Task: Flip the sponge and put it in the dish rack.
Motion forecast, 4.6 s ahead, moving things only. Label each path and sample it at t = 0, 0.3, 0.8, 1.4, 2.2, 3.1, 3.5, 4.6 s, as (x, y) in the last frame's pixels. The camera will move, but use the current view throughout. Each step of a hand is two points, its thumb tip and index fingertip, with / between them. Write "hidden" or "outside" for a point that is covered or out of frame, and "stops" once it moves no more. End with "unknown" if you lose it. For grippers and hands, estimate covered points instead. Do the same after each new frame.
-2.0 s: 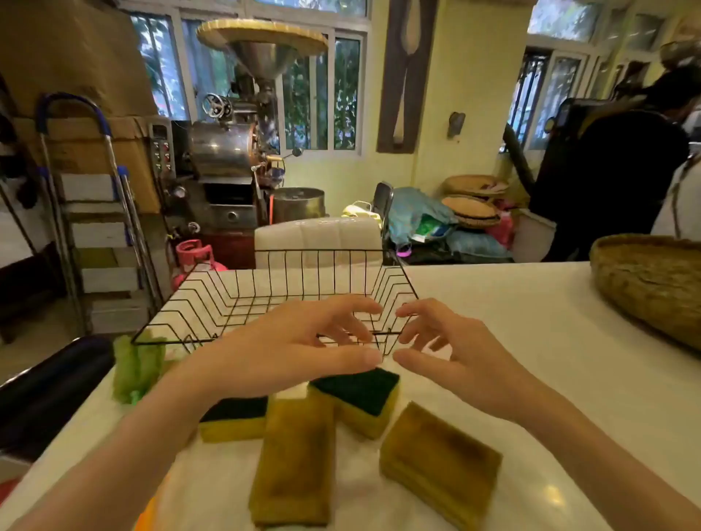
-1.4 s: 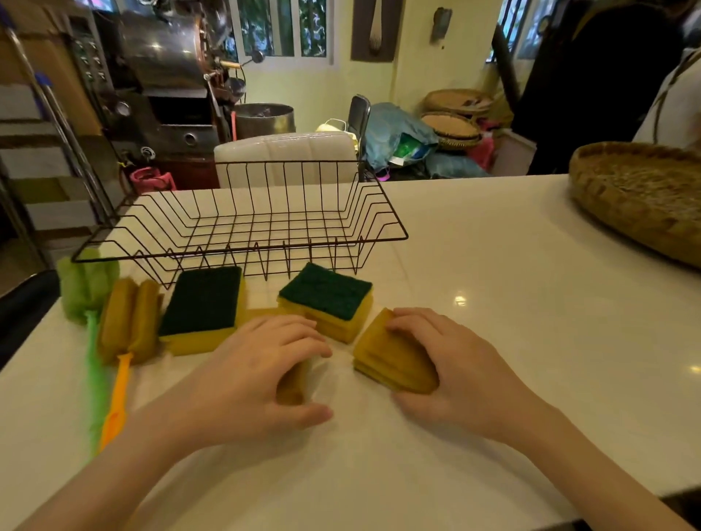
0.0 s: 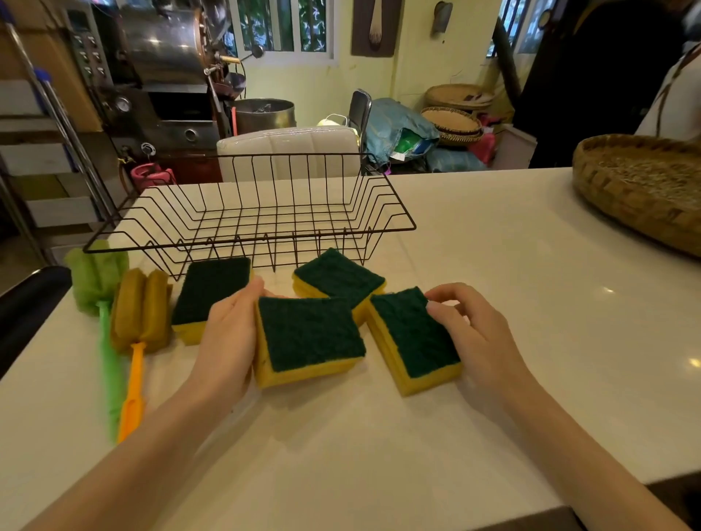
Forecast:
yellow sponge with green pad: (310, 339) (298, 354) (304, 356) (298, 259) (295, 200) (298, 207) (293, 201) (289, 206)
yellow sponge with green pad: (414, 339) (410, 340) (413, 348) (422, 264) (338, 185) (339, 204) stops
left hand: (260, 274)/(283, 296) (281, 282)/(296, 309) (301, 398)/(330, 344) (266, 294)/(321, 228) (319, 196)/(296, 183) (311, 203)/(297, 195) (302, 196)/(299, 173) (232, 331)/(249, 275)
right hand: (429, 298)/(420, 296) (423, 324)/(405, 299) (404, 383)/(394, 320) (415, 283)/(406, 237) (321, 198)/(328, 170) (325, 210)/(329, 197) (313, 206)/(308, 184) (319, 325)/(310, 273)

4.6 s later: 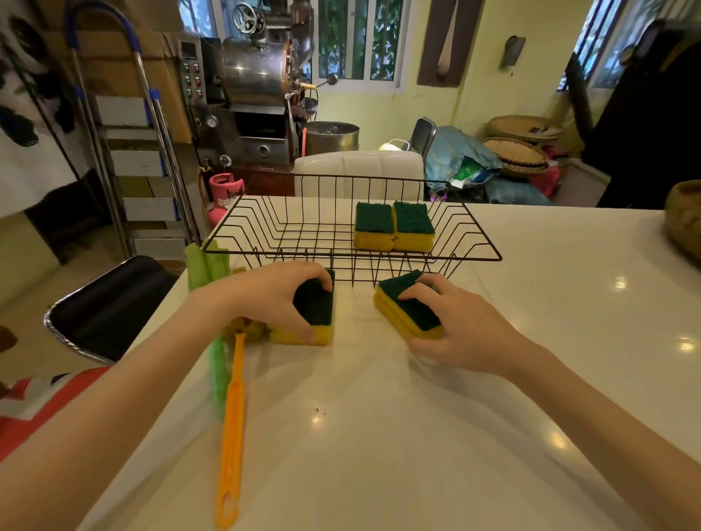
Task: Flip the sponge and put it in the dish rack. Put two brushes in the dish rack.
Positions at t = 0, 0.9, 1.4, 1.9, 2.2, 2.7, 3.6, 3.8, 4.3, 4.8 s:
yellow sponge with green pad: (306, 309) (302, 193) (295, 212) (289, 225) (289, 224) (287, 229) (286, 222) stops
yellow sponge with green pad: (411, 307) (392, 191) (352, 186) (330, 206) (332, 215) (326, 225) stops
orange-handled sponge brush: (237, 372) (237, 372) (237, 372) (237, 372) (237, 372) (237, 372) (237, 372) (237, 372) (258, 355) (304, 346)
left hand: (321, 335)/(338, 286) (304, 205)/(327, 160) (299, 226)/(311, 195) (296, 236)/(306, 211) (296, 237)/(306, 211) (298, 239)/(306, 212) (182, 243)/(172, 215) (208, 286)/(174, 250) (221, 310)/(201, 282) (252, 320)/(256, 296)
right hand: (400, 341)/(394, 290) (401, 200)/(401, 175) (338, 188)/(351, 175) (314, 214)/(329, 199) (318, 223)/(332, 209) (313, 235)/(320, 207) (222, 300)/(228, 277) (221, 315)/(258, 267) (222, 319)/(256, 279) (261, 322)/(254, 283)

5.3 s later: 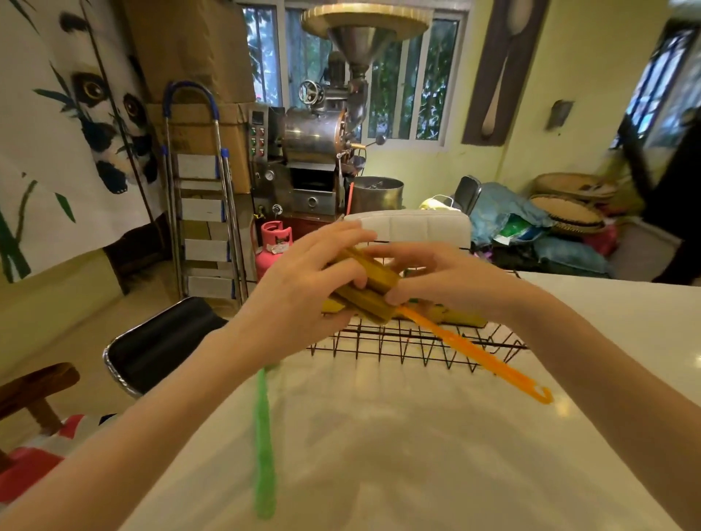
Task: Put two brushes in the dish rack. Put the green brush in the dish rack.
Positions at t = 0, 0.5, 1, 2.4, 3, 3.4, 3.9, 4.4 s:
orange-handled sponge brush: (414, 315) (392, 266) (381, 317) (374, 320) stops
green sponge brush: (263, 411) (263, 411) (263, 411) (263, 411) (263, 387) (246, 344) (368, 261) (474, 225)
left hand: (362, 308)/(362, 283) (353, 274)/(353, 255) (345, 315)/(349, 303) (241, 306)/(239, 286) (265, 349)/(244, 308) (229, 306)/(193, 253) (371, 224)/(339, 143) (426, 284)/(434, 289)
right hand: (377, 292)/(350, 250) (444, 279)/(425, 268) (427, 329)/(417, 320) (260, 392)/(270, 371) (254, 432)/(258, 411) (253, 388)/(248, 362) (371, 314)/(367, 287) (441, 255)/(446, 239)

